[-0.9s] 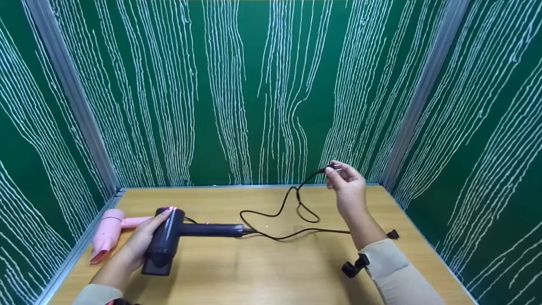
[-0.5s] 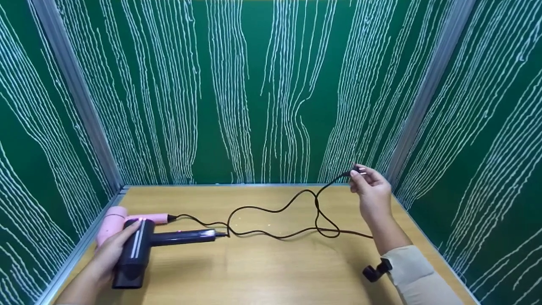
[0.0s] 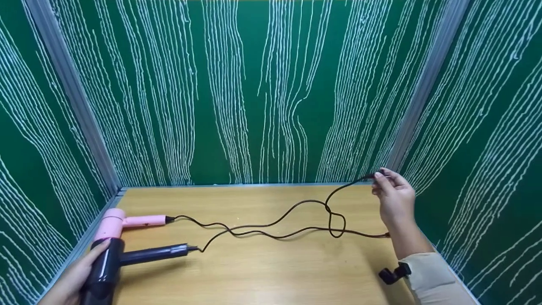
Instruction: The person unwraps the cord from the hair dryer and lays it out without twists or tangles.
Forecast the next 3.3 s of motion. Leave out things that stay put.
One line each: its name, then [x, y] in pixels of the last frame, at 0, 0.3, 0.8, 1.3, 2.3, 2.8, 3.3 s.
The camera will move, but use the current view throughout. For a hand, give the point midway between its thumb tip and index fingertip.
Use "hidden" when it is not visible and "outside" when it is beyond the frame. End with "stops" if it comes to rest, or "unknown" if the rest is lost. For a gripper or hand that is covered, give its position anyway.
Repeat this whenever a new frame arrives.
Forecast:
black hair dryer: [107, 266] [99, 269] [86, 273] [79, 271] [79, 271] [81, 276] [82, 276]
black hair dryer's power cord with plug: [312, 201] [312, 207] [310, 217] [307, 237] [302, 243] stops
right hand: [388, 169] [405, 171] [440, 180] [459, 195] [430, 236] stops

